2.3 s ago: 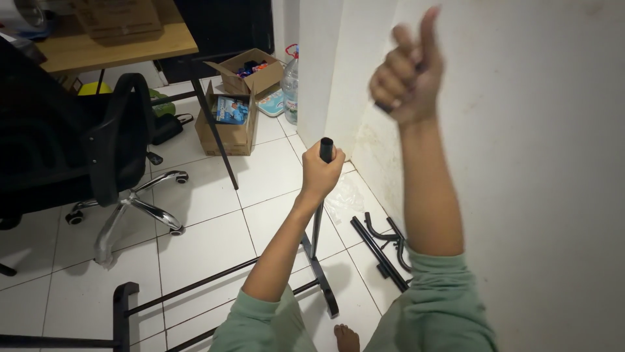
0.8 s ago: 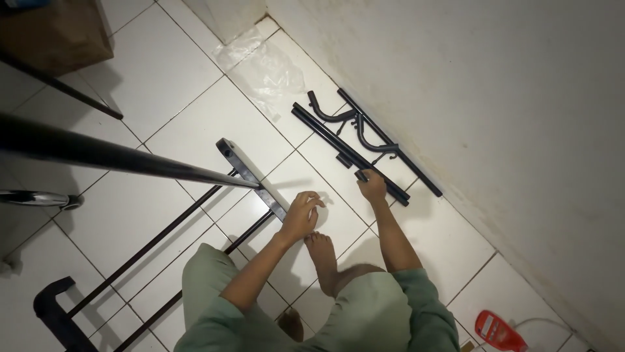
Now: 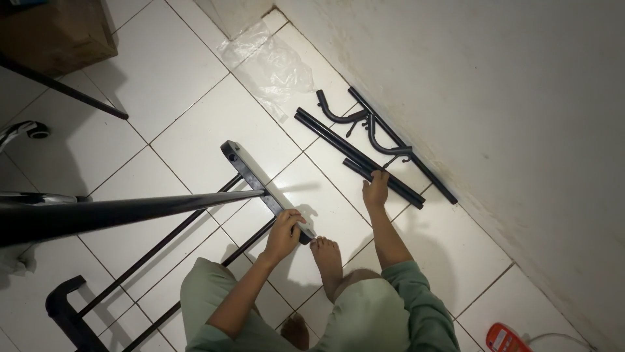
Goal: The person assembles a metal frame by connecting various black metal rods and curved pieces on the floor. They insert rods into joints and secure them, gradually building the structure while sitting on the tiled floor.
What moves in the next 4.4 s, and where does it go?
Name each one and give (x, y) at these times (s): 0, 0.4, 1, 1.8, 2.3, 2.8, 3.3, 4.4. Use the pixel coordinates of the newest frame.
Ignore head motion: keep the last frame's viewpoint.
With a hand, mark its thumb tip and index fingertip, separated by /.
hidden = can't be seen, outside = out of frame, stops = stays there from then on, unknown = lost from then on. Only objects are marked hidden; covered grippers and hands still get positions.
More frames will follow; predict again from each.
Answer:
short black connector tube: (357, 169) (354, 172) (362, 182) stops
long black metal rod: (151, 207) (151, 207) (151, 207) (206, 218) (226, 212) (221, 195) (227, 185) (243, 181)
left hand: (296, 225)/(302, 222) (294, 227)/(300, 223) (273, 223)/(276, 219) (252, 206)/(234, 173) (275, 186)/(275, 173) (262, 158)/(263, 158) (272, 153)/(270, 150) (279, 149)/(278, 158)
right hand: (364, 181)/(372, 172) (352, 182)/(361, 168) (291, 177)/(293, 162) (165, 248)/(176, 192) (183, 237)/(231, 221) (192, 224)/(209, 205) (208, 203)/(207, 180) (225, 172)/(220, 185)

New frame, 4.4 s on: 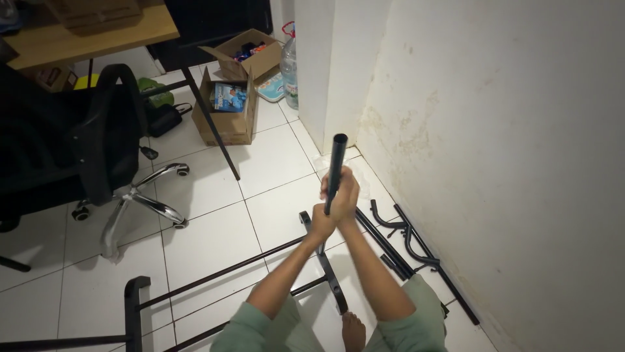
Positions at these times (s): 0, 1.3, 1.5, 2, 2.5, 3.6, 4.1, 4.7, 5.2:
long black metal rod: (331, 194) (342, 198) (339, 201) (340, 203) (342, 196) (339, 196) (335, 191) (335, 191) (338, 168)
left hand: (340, 205)/(336, 213) (348, 205)/(343, 201) (350, 216)/(347, 216) (348, 218)/(346, 215) (347, 212)/(343, 216) (345, 209)/(343, 215) (342, 211)/(337, 224) (346, 214)/(342, 225) (356, 193)/(357, 203)
right hand: (340, 171)/(328, 182) (328, 173)/(330, 189) (322, 185)/(339, 198) (322, 187)/(333, 204) (326, 176)/(333, 199) (318, 178)/(327, 186) (315, 179)/(329, 188) (314, 179)/(330, 186) (341, 190)/(348, 165)

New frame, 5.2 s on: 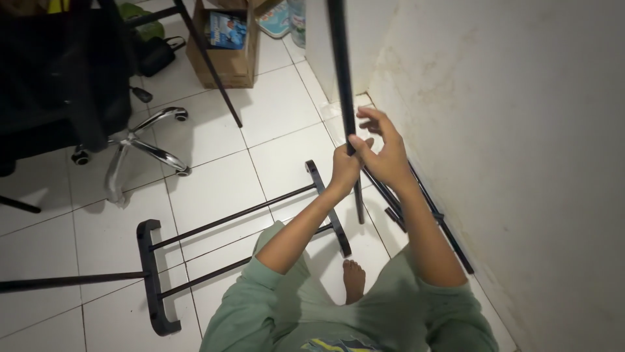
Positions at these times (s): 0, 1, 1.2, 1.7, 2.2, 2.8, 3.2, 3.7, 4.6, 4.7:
long black metal rod: (348, 115) (374, 233) (376, 237) (375, 235) (384, 229) (379, 220) (354, 192) (354, 192) hidden hidden
left hand: (367, 143)/(367, 154) (371, 232)/(365, 230) (365, 237)/(364, 237) (359, 242)/(362, 243) (352, 243)/(356, 244) (342, 232)/(345, 232) (290, 212)/(296, 209) (220, 241)/(226, 230) (115, 343)/(119, 323) outside/(73, 334)
right hand: (352, 139)/(363, 111) (386, 255)/(389, 245) (387, 253)/(389, 243) (390, 251)/(390, 241) (394, 243)/(399, 237) (388, 232)/(393, 226) (355, 184)/(354, 179) (245, 198)/(242, 195) (67, 280)/(49, 275) (57, 278)/(35, 273)

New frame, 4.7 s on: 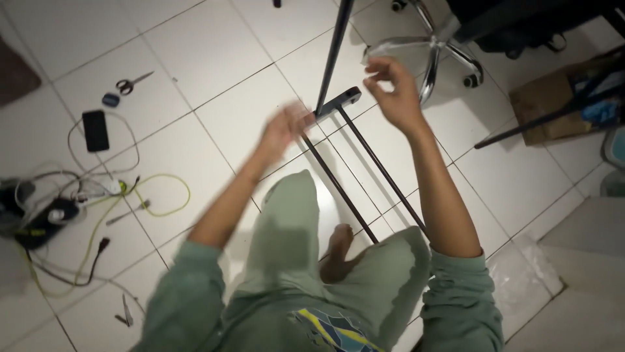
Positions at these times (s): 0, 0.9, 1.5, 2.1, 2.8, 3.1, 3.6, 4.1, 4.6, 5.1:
long black metal rod: (335, 47) (331, 27) (339, 44) (335, 61) (331, 67) (332, 57) (332, 52) (330, 58) (332, 51) (328, 39)
left hand: (288, 110)/(302, 102) (332, 52)/(326, 24) (325, 70)/(323, 50) (343, 89)/(343, 82) (337, 90)/(335, 85) (337, 81)/(336, 85) (339, 84)/(336, 92) (337, 86)/(332, 89) (337, 81)/(331, 84) (332, 79)/(329, 84)
right hand: (366, 82)/(370, 65) (335, 77)/(348, 52) (320, 34)/(334, 23) (315, 50)/(334, 64) (313, 44)/(328, 59) (314, 27)/(320, 39) (312, 27)/(326, 42) (307, 39)/(330, 49) (308, 23)/(326, 43) (305, 12)/(320, 35)

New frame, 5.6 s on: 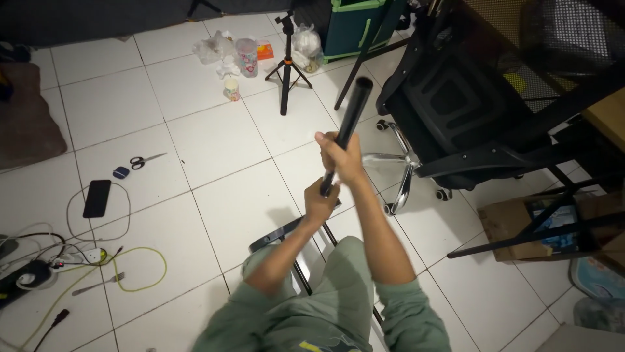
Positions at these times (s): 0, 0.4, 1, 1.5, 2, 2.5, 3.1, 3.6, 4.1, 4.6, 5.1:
long black metal rod: (338, 152) (343, 138) (371, 184) (480, 265) outside outside outside outside outside outside outside
left hand: (335, 183)/(328, 192) (339, 188)/(334, 199) (382, 199)/(368, 209) (473, 294)/(454, 296) outside outside outside outside outside outside outside
right hand: (318, 133)/(331, 155) (328, 133)/(333, 131) (365, 245)/(376, 221) (426, 319)/(441, 313) outside outside outside outside outside outside outside

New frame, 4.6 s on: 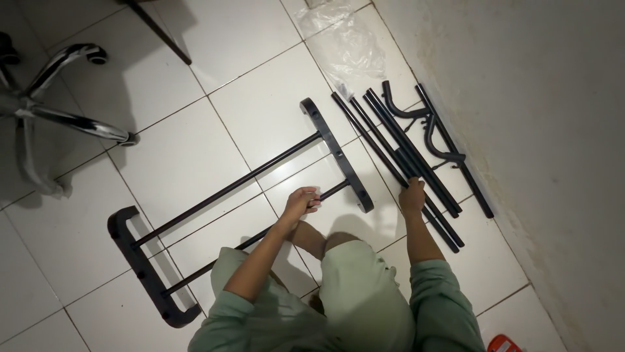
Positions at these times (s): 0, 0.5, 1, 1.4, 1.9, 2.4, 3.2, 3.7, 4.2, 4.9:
long black metal rod: (394, 172) (394, 174) (366, 174) stops
black rack base with two crossbars: (242, 213) (242, 213) (249, 212) (245, 216) (143, 244) (98, 296) (211, 280) (242, 301) (241, 261) (232, 259)
left hand: (312, 194)/(315, 191) (292, 195)/(295, 192) (187, 260)/(190, 261) (173, 277)/(180, 276) outside (4, 332)/(30, 313) (139, 280)/(126, 271) (214, 218)/(171, 214) (208, 196)/(169, 195) (226, 209)/(203, 198)
right hand: (402, 187)/(409, 180) (389, 172)/(397, 167) (329, 166)/(345, 145) (325, 167)/(333, 155) (271, 176)/(278, 158) (231, 181)/(221, 168) outside/(176, 344) outside (107, 328)/(71, 337) (136, 351)/outside

